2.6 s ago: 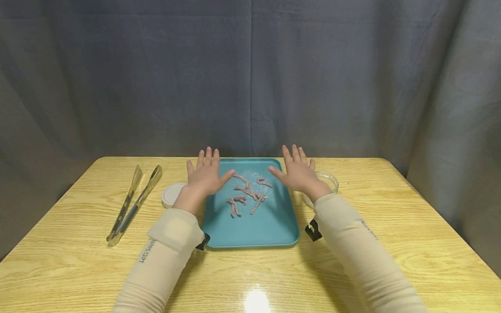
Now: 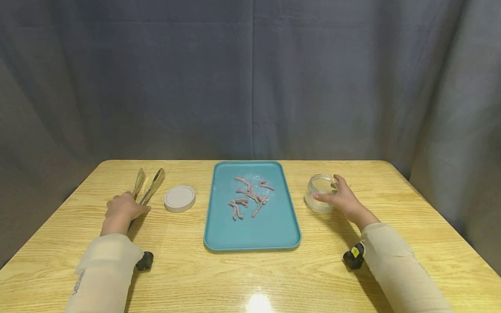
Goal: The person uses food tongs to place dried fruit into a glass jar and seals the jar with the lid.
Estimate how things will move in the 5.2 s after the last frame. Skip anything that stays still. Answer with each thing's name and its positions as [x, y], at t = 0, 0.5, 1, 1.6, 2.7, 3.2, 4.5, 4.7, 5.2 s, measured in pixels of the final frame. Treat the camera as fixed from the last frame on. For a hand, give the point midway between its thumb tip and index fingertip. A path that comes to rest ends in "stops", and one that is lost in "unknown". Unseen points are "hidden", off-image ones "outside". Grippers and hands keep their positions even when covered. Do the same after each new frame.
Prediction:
metal food tongs: [135, 207] [134, 205] [130, 199] [131, 192] [161, 181] [179, 189] [202, 206] stops
left hand: [148, 202] [145, 203] [141, 198] [143, 187] [175, 174] [192, 184] [213, 202] stops

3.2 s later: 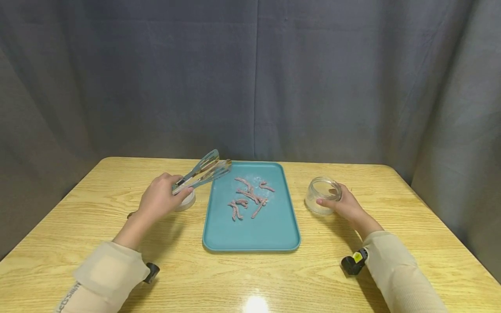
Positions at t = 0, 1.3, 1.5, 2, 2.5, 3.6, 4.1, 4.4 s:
metal food tongs: [179, 188] [201, 206] [201, 205] [201, 206] [200, 207] [203, 185] [211, 169] [223, 164]
pink dried fruit strip: [242, 203] hidden hidden [241, 204] [242, 203] [249, 174] [259, 155] [271, 150]
left hand: [192, 183] [212, 202] [213, 202] [212, 204] [212, 205] [215, 184] [221, 167] [231, 162]

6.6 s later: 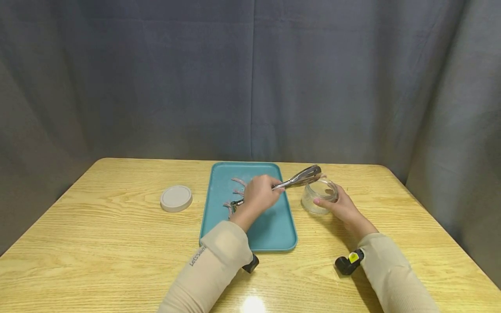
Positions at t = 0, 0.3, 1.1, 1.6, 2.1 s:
metal food tongs: [279, 187] [280, 190] [281, 191] [273, 187] [257, 179]
left hand: [284, 185] [285, 187] [284, 189] [278, 184] [264, 176]

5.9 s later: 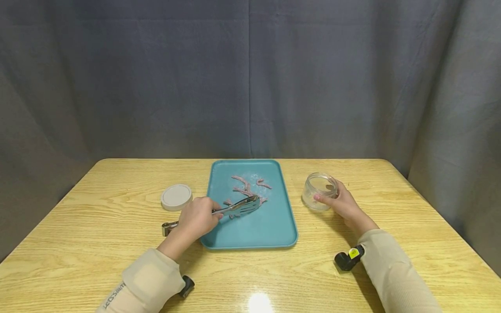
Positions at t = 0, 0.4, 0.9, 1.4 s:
metal food tongs: [215, 213] [214, 212] [212, 208] [216, 193]
pink dried fruit strip: [259, 203] [258, 202] [256, 197] [260, 176]
left hand: [226, 209] [225, 209] [223, 204] [227, 189]

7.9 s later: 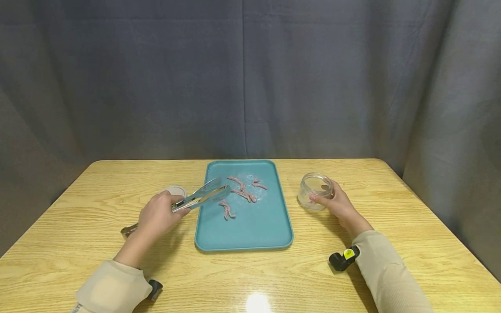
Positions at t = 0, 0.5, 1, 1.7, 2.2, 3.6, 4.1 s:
metal food tongs: [179, 207] [179, 211] [180, 215] [180, 215] [180, 215] [198, 181] [214, 172]
pink dried fruit strip: [229, 210] [229, 210] [229, 210] [232, 205] [231, 204] [252, 164] [267, 154]
left hand: [192, 202] [192, 206] [192, 209] [193, 211] [194, 210] [208, 179] [224, 170]

